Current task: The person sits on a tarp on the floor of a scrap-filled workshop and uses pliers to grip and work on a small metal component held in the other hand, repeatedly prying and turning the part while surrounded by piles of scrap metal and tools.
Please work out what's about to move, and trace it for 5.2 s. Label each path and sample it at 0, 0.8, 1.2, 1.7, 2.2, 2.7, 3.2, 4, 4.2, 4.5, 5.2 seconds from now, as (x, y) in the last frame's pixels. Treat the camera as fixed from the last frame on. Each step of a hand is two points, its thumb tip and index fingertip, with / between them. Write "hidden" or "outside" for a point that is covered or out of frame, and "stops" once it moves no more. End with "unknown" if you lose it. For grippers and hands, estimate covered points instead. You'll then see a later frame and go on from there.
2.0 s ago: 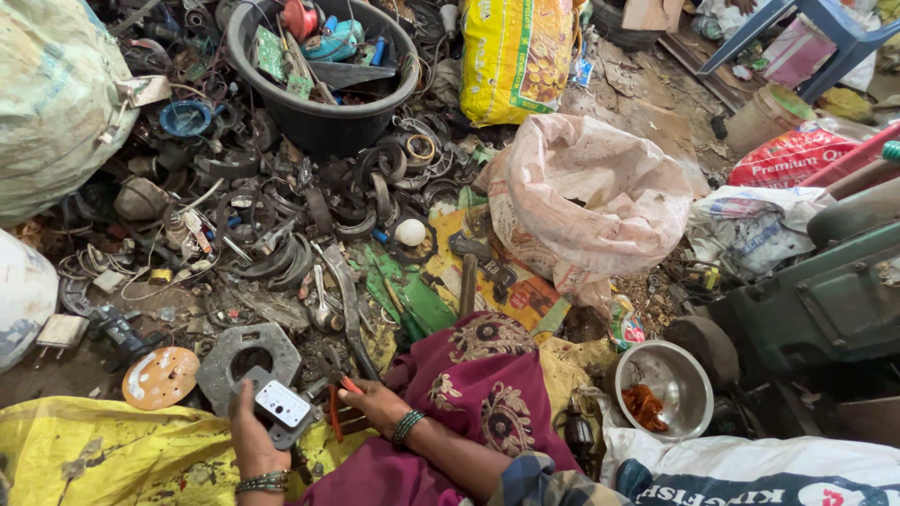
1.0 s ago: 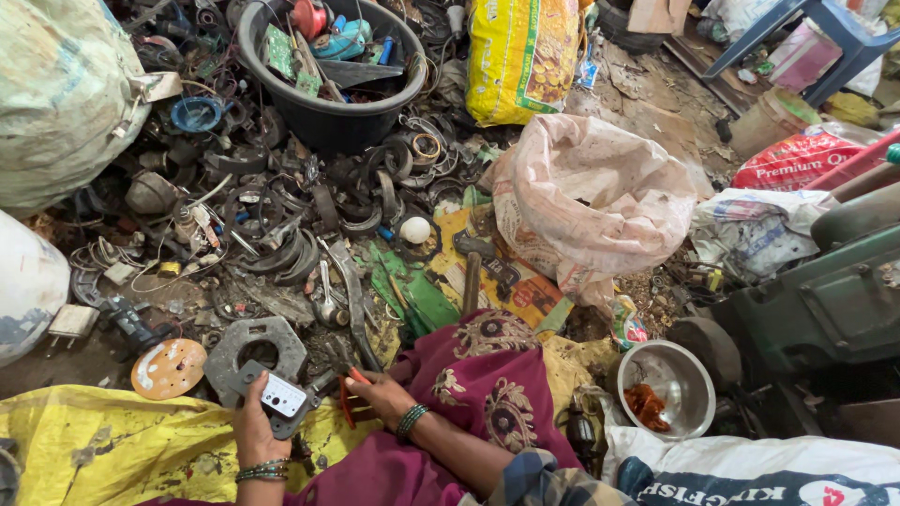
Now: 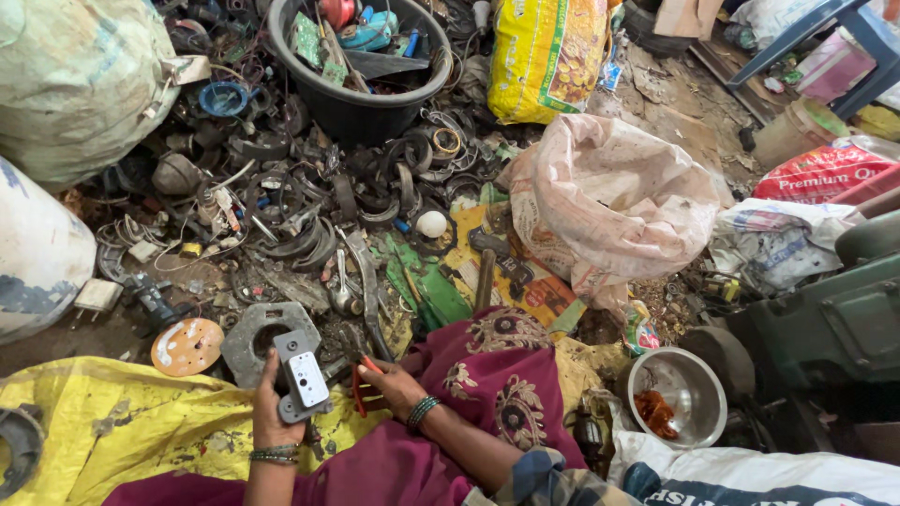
dark metal component with white plate: (301, 377) (259, 410) (273, 417) (278, 428) (276, 425) (275, 436) (268, 434) (237, 422) (241, 420) (250, 412) (252, 407)
orange-handled pliers: (360, 368) (339, 425) (337, 437) (346, 438) (347, 437) (346, 449) (336, 453) (302, 415) (302, 412) (308, 405) (329, 385)
left hand: (270, 346)/(289, 339) (229, 362)/(264, 356) (260, 368)/(278, 360) (276, 376)/(291, 383) (282, 377)/(290, 378) (289, 387)/(287, 391) (285, 390)/(284, 385) (234, 375)/(236, 370) (233, 372)/(237, 372) (235, 364)/(244, 374) (214, 371)/(247, 374)
right hand: (357, 363)/(348, 370) (347, 442)/(332, 438) (342, 454)/(343, 465) (350, 454)/(352, 453) (351, 457)/(358, 457) (346, 472)/(346, 458) (340, 443)/(340, 480) (301, 419)/(332, 437) (301, 421)/(321, 415) (307, 416)/(331, 396) (332, 396)/(345, 393)

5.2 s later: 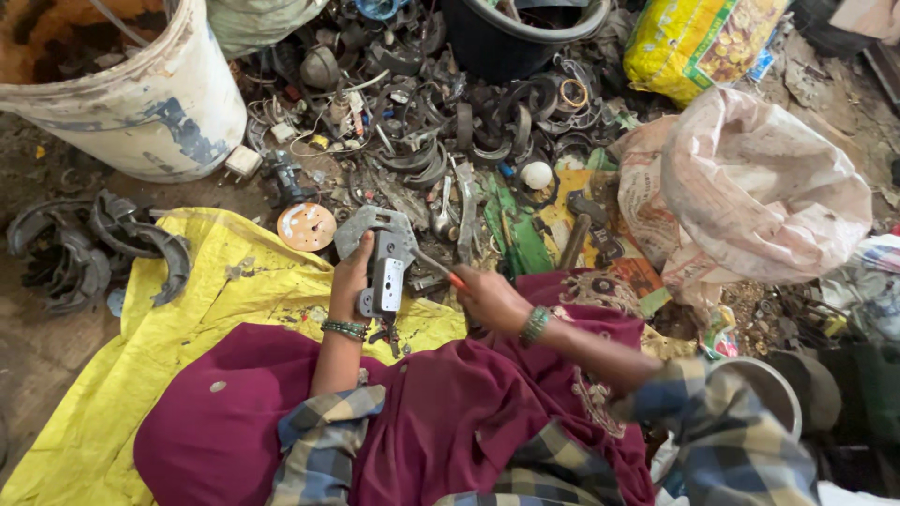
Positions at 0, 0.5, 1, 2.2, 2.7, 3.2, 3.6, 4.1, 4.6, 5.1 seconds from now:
dark metal component with white plate: (385, 275) (395, 284) (397, 287) (399, 298) (399, 297) (396, 291) (400, 289) (401, 287) (394, 280) (405, 293)
orange-handled pliers: (450, 277) (457, 310) (456, 311) (457, 316) (457, 305) (454, 290) (457, 283) (452, 272) (461, 292) (466, 309)
left hand: (365, 235)/(384, 248) (387, 242)/(398, 253) (396, 244)/(402, 248) (413, 259)/(409, 261) (408, 255)/(406, 254) (394, 247)/(394, 250) (395, 243)/(395, 257) (378, 248)/(398, 265) (376, 236)/(391, 250) (406, 250)/(409, 254)
right hand: (452, 286)/(461, 288) (454, 319)/(442, 323) (451, 319)/(456, 338) (459, 333)/(462, 338) (458, 320)/(472, 320) (460, 296)/(469, 288) (471, 294)/(474, 278) (468, 269)/(471, 252) (461, 307)/(464, 307) (465, 323)/(470, 332)

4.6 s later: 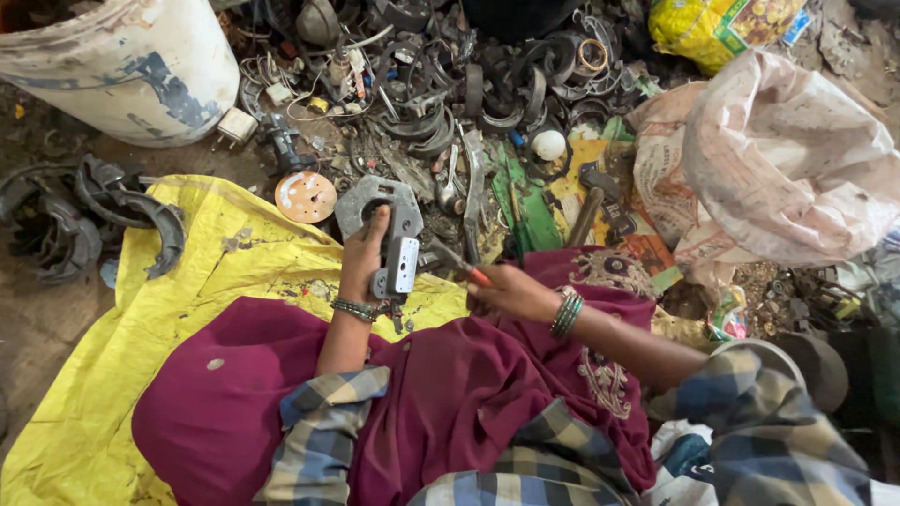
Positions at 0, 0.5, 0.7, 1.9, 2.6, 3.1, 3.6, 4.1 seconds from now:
dark metal component with white plate: (399, 259) (411, 272) (409, 275) (408, 271) (408, 265) (410, 266) (415, 270) (416, 270)
orange-handled pliers: (470, 273) (474, 291) (472, 294) (469, 271) (464, 252) (474, 291) (475, 295) (476, 302)
left hand: (381, 212)/(396, 226) (412, 228)/(415, 232) (420, 231)/(422, 228) (407, 228)/(409, 225) (388, 219)/(400, 235) (401, 222)/(408, 221) (414, 230)/(417, 213) (426, 242)/(424, 215)
right hand: (470, 289)/(473, 288) (474, 306)/(477, 314) (474, 309)/(477, 316) (475, 276)/(487, 269) (474, 258)/(481, 238) (473, 303)/(466, 309) (475, 310)/(458, 305) (476, 314)/(470, 326)

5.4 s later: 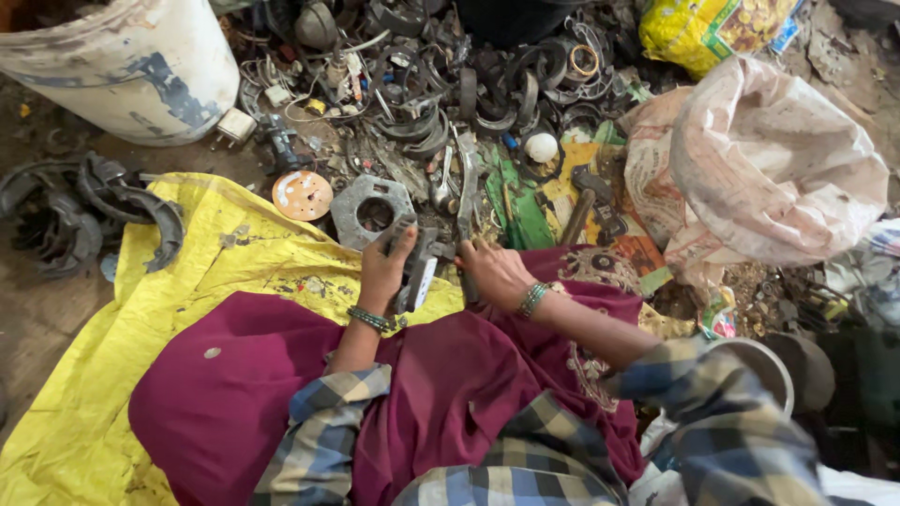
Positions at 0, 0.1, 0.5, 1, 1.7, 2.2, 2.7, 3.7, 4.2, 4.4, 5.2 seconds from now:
dark metal component with white plate: (416, 268) (402, 267) (404, 265) (469, 284) (490, 304) (486, 301) (486, 301) (490, 273) (394, 208) (409, 190) (397, 209)
orange-handled pliers: (454, 257) (457, 249) (509, 231) (507, 237) (504, 244) stops
left hand: (411, 232)/(412, 222) (389, 225)/(394, 228) (382, 231)/(388, 232) (451, 255)/(461, 254) (500, 285)/(481, 272) (503, 287)/(465, 261) (502, 289)/(466, 260) (505, 268)/(473, 233) (366, 179)/(381, 175) (383, 164)/(404, 164) (367, 175)/(385, 178)
right hand: (457, 261)/(470, 252) (459, 251)/(469, 244) (514, 231)/(519, 237) (515, 254)/(512, 240) (507, 324)/(495, 309) (503, 320)/(493, 310) (503, 312)/(492, 302) (506, 282)/(509, 263) (549, 147)/(546, 144) (535, 153)/(537, 149) (513, 203)/(527, 202)

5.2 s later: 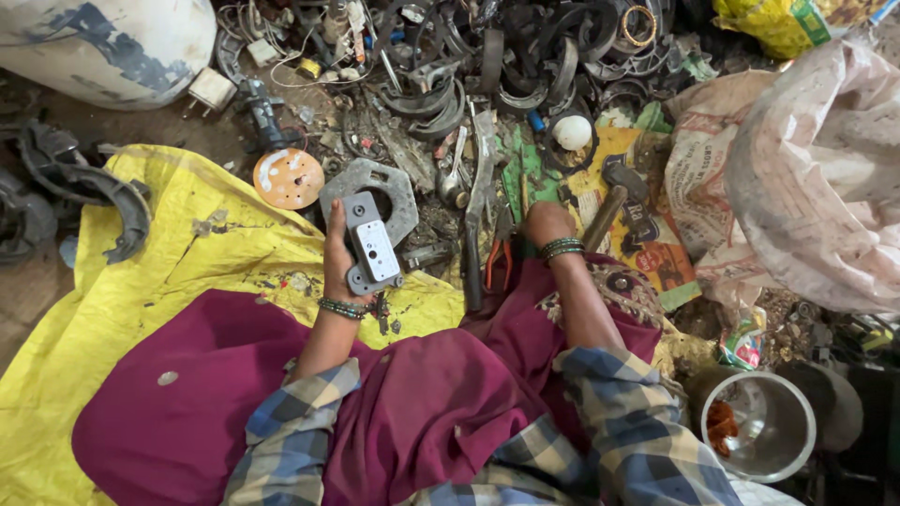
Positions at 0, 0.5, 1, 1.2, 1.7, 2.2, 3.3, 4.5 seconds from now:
dark metal component with white plate: (370, 245) (370, 235) (369, 240) (374, 229) (376, 223) (368, 236) (373, 230) (377, 229)
orange-handled pliers: (499, 254) (499, 254) (514, 236) (529, 200) (554, 177) (485, 215) (466, 206) (468, 202)
left hand: (334, 204)/(358, 204) (334, 195)/(360, 194) (340, 199)/(367, 187) (352, 192)/(367, 179) (350, 184)/(365, 185) (341, 189)/(359, 201) (348, 187)/(359, 193) (344, 183)/(365, 187)
right hand: (518, 223)/(535, 221) (498, 263)/(519, 248) (514, 235)/(530, 243) (529, 203)/(531, 220) (564, 171)/(550, 165) (490, 210)/(487, 221) (479, 216)/(493, 226) (479, 211)/(490, 212)

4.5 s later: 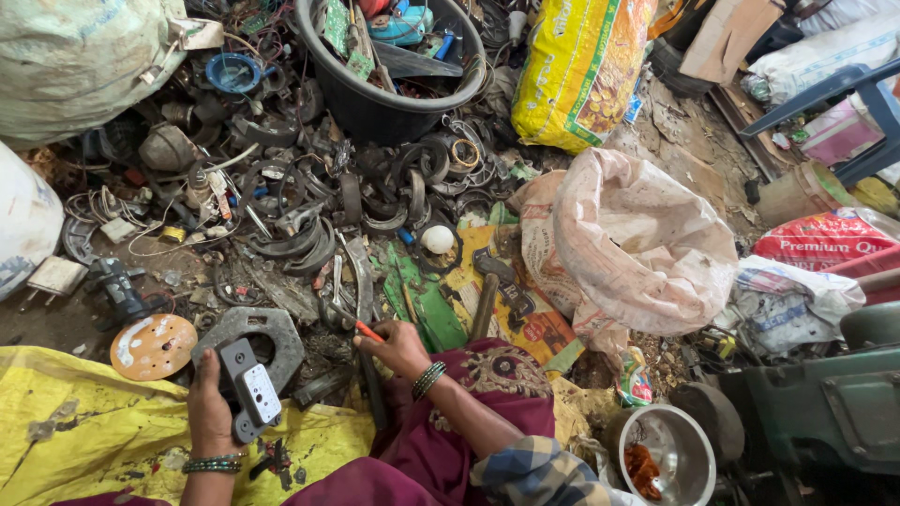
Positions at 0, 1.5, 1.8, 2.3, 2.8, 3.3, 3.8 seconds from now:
dark metal component with white plate: (250, 389) (237, 456) (242, 469) (222, 494) (220, 502) (227, 500) (231, 504)
orange-handled pliers: (359, 327) outside outside outside outside outside outside
left hand: (204, 352)/(231, 348) (170, 400)/(235, 391) (193, 411)/(237, 425) (208, 434)/(230, 446) (229, 449)/(249, 444) (238, 459)/(247, 439) (246, 472)/(254, 447)
right hand: (357, 340)/(370, 337) outside outside outside outside outside outside

